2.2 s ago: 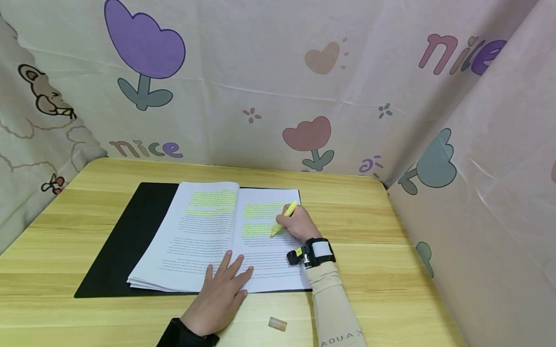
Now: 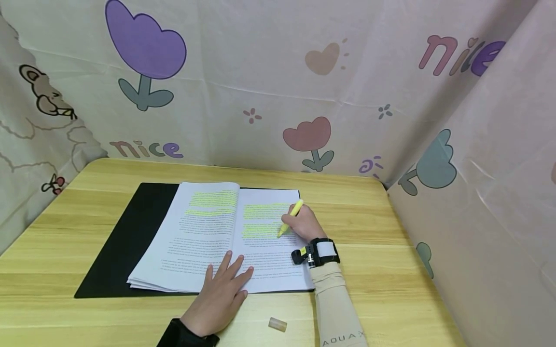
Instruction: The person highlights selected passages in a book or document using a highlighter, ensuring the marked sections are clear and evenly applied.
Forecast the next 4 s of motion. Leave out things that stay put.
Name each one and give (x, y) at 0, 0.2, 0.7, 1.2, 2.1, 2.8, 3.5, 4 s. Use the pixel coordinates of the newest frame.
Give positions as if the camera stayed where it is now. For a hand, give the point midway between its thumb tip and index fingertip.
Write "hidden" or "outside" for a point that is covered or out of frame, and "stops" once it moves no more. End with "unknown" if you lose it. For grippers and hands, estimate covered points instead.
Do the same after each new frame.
yellow highlighter: (291, 218) (292, 218) (293, 219) (294, 218) (297, 218) (298, 218) (301, 217) (304, 217)
right hand: (284, 221) (283, 221) (284, 221) (286, 221) (288, 221) (290, 220) (292, 220) (295, 219)

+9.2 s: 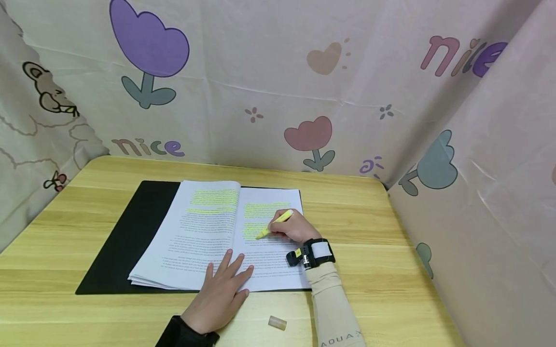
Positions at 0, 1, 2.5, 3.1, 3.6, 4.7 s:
yellow highlighter: (275, 225) (278, 224) (286, 223) (289, 223) (291, 223) (298, 222)
right hand: (264, 230) (267, 229) (276, 227) (279, 228) (281, 228) (288, 227)

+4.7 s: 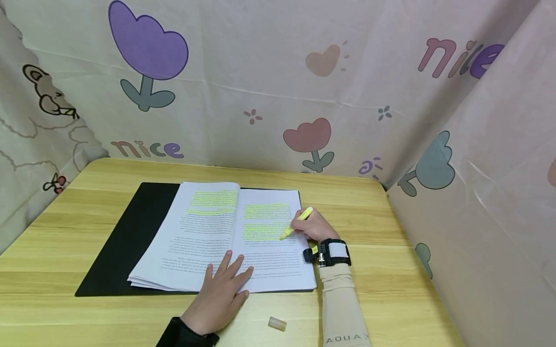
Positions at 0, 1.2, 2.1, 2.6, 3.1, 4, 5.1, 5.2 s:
yellow highlighter: (297, 223) (303, 223) (307, 223) (311, 220) (314, 215) (289, 218) (265, 228) (265, 228)
right hand: (287, 228) (294, 228) (298, 228) (303, 223) (307, 219) (280, 221) (254, 232) (253, 233)

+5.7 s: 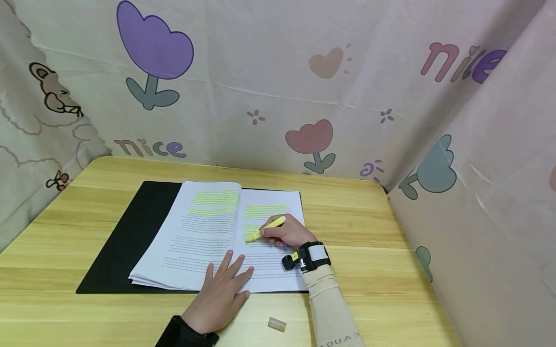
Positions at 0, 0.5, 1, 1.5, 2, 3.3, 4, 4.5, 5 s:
yellow highlighter: (266, 229) (267, 229) (270, 228) (272, 228) (277, 228) (282, 226) (286, 225) (291, 224) (293, 224)
right hand: (254, 234) (255, 234) (258, 233) (260, 234) (264, 233) (272, 230) (278, 229) (281, 229) (284, 228)

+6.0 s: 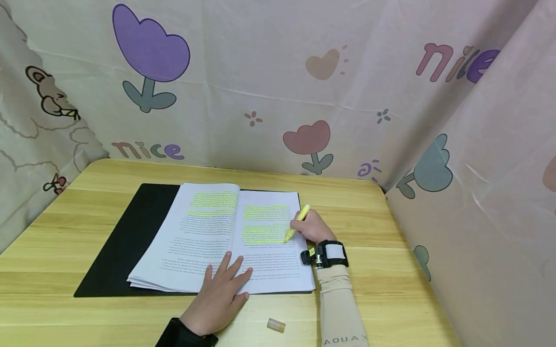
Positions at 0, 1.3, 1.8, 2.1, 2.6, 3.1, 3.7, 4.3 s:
yellow highlighter: (297, 224) (303, 223) (317, 224) (317, 238) (315, 253) (306, 255) (301, 253) (283, 265)
translucent highlighter cap: (276, 326) (276, 326) (276, 326) (276, 326) (276, 326) (276, 329) (259, 268) (257, 276)
right hand: (289, 227) (297, 227) (306, 226) (308, 239) (310, 253) (307, 251) (310, 250) (295, 261)

